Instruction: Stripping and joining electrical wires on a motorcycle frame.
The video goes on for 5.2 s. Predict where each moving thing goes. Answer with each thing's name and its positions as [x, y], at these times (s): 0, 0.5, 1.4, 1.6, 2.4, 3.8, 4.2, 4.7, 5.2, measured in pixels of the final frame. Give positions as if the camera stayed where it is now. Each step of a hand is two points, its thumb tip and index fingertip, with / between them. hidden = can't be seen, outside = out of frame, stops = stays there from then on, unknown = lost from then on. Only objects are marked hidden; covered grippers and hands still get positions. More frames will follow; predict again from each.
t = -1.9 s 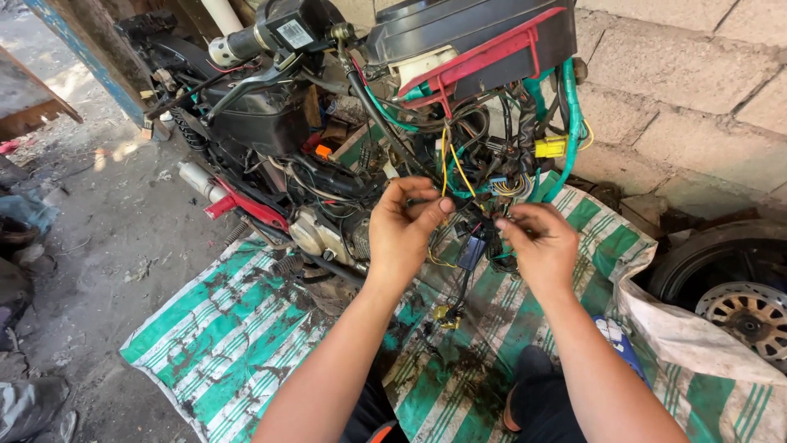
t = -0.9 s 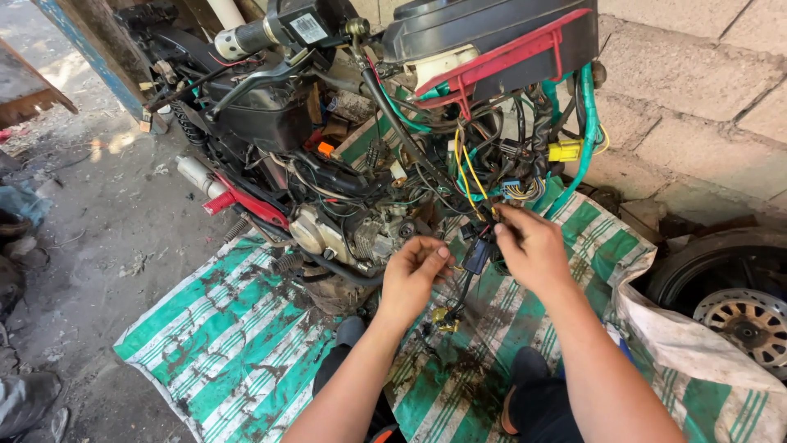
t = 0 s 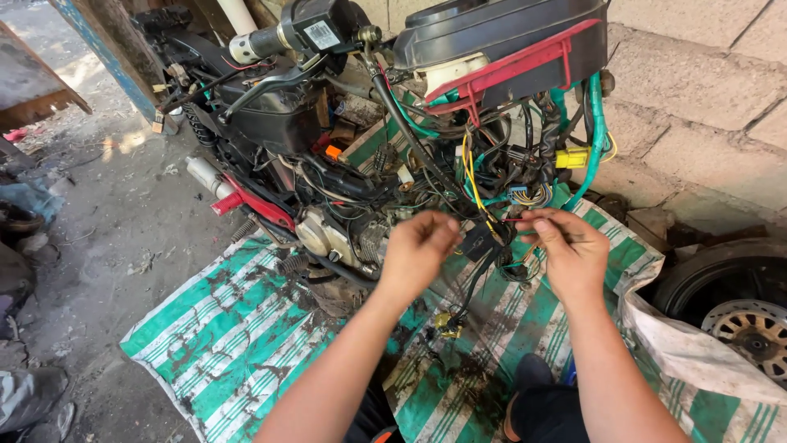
black relay with red lead: [477, 242] [464, 244] [478, 262] [479, 261] [482, 256] [412, 271] [415, 281] [451, 254] [445, 210]
left hand: [457, 228]/[459, 228] [465, 254]/[456, 228] [473, 242]/[474, 232] [500, 234]/[498, 220] [481, 221]/[487, 232] [406, 290]/[418, 258] [409, 299]/[412, 263] [441, 270]/[452, 229] [437, 229]/[431, 190]
right hand: [538, 221]/[534, 216] [523, 238]/[524, 221] [496, 230]/[502, 217] [508, 227]/[510, 225] [497, 258]/[491, 259] [583, 438]/[592, 420] [569, 424]/[582, 417] [566, 432]/[579, 430] [556, 429]/[568, 425]

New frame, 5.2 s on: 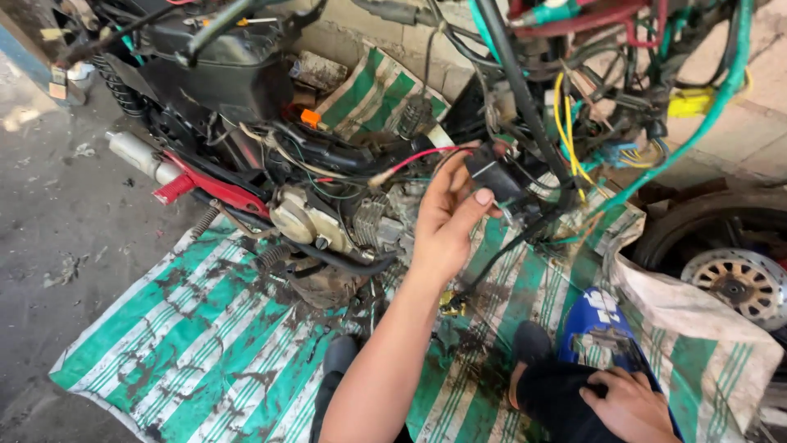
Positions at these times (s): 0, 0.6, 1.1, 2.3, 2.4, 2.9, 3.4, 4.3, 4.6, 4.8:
black relay with red lead: [496, 176] [486, 188] [497, 189] [491, 197] [493, 202] [495, 213] [509, 220] [486, 205] [454, 190] [453, 187]
pair of yellow wires: [566, 129] [566, 129] [566, 129] [579, 124] [586, 120] [600, 109] [589, 134] [517, 104] [516, 103] [515, 113]
left hand: [486, 201]/[475, 151] [477, 214]/[464, 170] [487, 215]/[469, 172] [477, 217]/[496, 169] [480, 223]/[500, 175] [485, 233]/[505, 168] [535, 248]/[530, 156] [513, 220]/[510, 172] [483, 198]/[468, 161] [478, 190]/[464, 171]
right hand: [584, 396]/[592, 388] [583, 392]/[591, 386] [587, 393]/[593, 386] [573, 115]/[570, 123] [584, 117]/[570, 111] [660, 125]/[640, 120] [593, 120]/[577, 128] [533, 129]/[517, 108] stops

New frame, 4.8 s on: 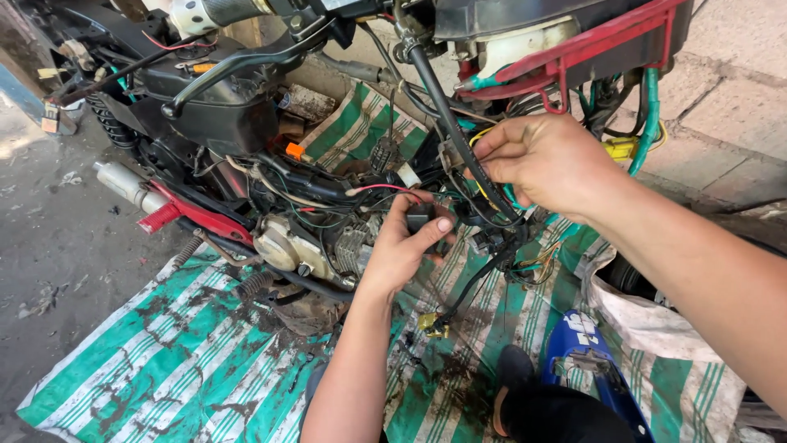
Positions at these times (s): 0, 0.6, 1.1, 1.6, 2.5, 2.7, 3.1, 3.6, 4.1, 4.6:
black relay with red lead: [423, 221] [389, 208] [388, 197] [483, 225] [481, 218] [479, 216] [478, 220] [478, 222] [470, 215] [479, 220]
pair of yellow wires: [475, 158] [474, 166] [477, 168] [475, 175] [473, 182] [474, 171] [477, 181] stops
left hand: [445, 224]/[433, 207] [404, 221]/[388, 181] [405, 212]/[390, 180] [490, 238]/[477, 208] [463, 215]/[460, 208] [461, 215]/[453, 205] [459, 213]/[449, 204] [460, 217]/[446, 203] [458, 222]/[436, 188] [457, 222]/[440, 193]
right hand: [493, 173]/[477, 154] [492, 175]/[478, 157] [489, 175]/[476, 157] [488, 174]/[473, 156] [492, 198]/[475, 173] [492, 215]/[486, 166] [480, 247]/[504, 221] [465, 243]/[499, 225] [468, 243]/[485, 221] [468, 227]/[492, 216]

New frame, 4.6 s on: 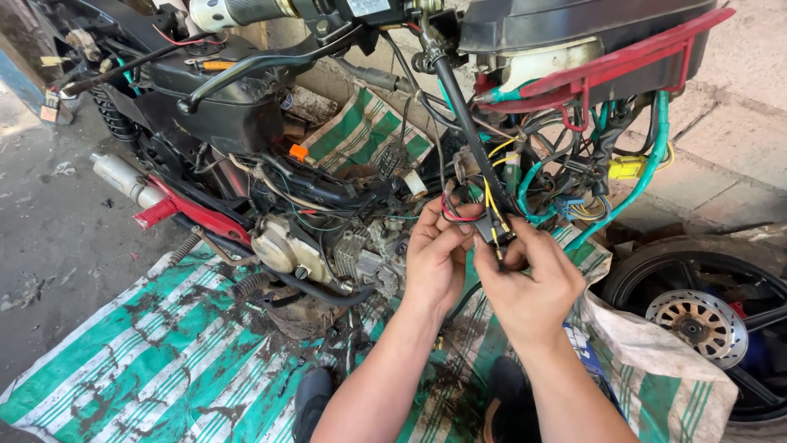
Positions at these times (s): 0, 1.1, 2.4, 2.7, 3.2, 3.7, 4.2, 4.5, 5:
black relay with red lead: [493, 226] [499, 240] [496, 222] [502, 224] [509, 213] [491, 207] [520, 183] [558, 163] [576, 140]
pair of yellow wires: [489, 190] [489, 190] [489, 190] [489, 190] [489, 190] [489, 190] [564, 176] [609, 148] [623, 129]
motorcycle handlebar and red-trimmed instrument assembly: [585, 52] [585, 52] [585, 52] [585, 52] [585, 52] [585, 52] [634, 32] [650, 37] [614, 30]
left hand: [470, 228]/[454, 199] [443, 223]/[433, 221] [463, 219]/[443, 213] [482, 221]/[472, 199] [496, 197]/[484, 183] [488, 195]/[460, 179] [546, 190]/[517, 158] [579, 173]/[542, 137] [590, 154]/[567, 119]
right hand: [483, 233]/[508, 223] [489, 249]/[517, 233] [501, 236]/[523, 235] [529, 310]/[531, 298] [572, 434]/[592, 407] [550, 422]/[571, 409] [545, 424]/[564, 415] [554, 426]/[569, 416] [561, 429]/[576, 418]

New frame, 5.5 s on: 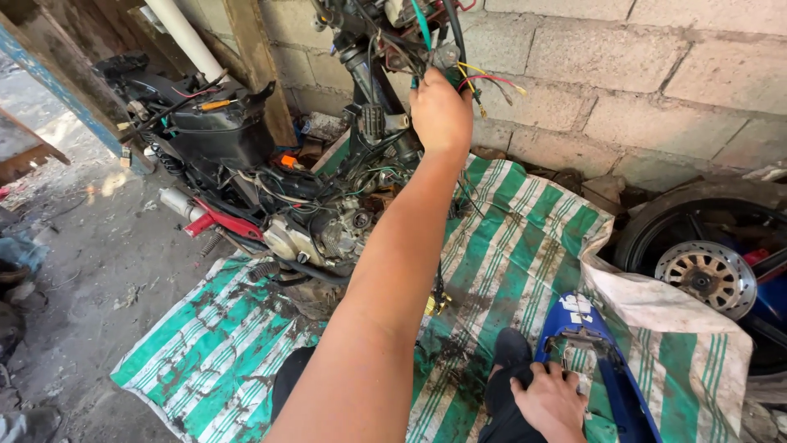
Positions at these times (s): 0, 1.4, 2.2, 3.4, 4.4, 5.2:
black relay with red lead: [453, 76] [368, 137] [338, 164] [354, 184] [374, 201] [374, 199]
pair of yellow wires: [473, 71] [384, 123] [336, 152] stops
motorcycle handlebar and red-trimmed instrument assembly: [406, 6] [381, 25] [357, 45] stops
left hand: [465, 92]/[438, 82] [394, 145]/[379, 124] [357, 166]/[346, 146] [353, 169]/[347, 168] [390, 212]/[378, 176] [397, 205]/[374, 188]

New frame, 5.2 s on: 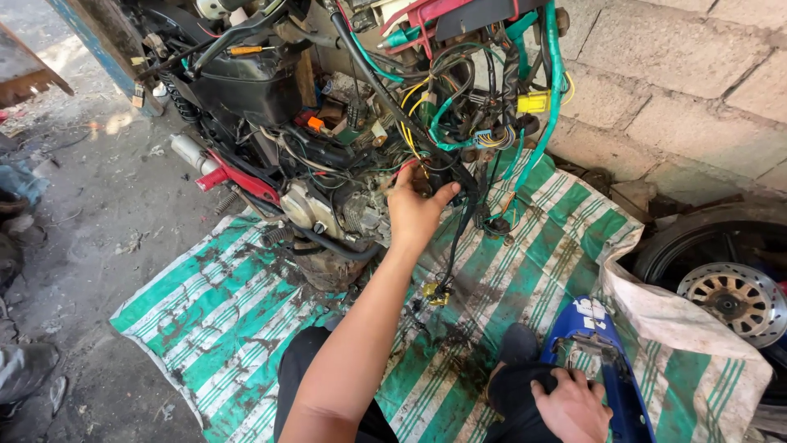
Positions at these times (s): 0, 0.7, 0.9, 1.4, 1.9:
black relay with red lead: [428, 180] [437, 194] [435, 183] [445, 201] [432, 189]
left hand: [452, 188]/[429, 168] [452, 206]/[435, 179] [452, 194]/[437, 168] [461, 218]/[439, 185] [447, 199]/[431, 169]
right hand: [534, 386]/[555, 377] [534, 386]/[555, 378] [533, 386]/[554, 378] [534, 385]/[555, 378] [512, 327]/[519, 298]

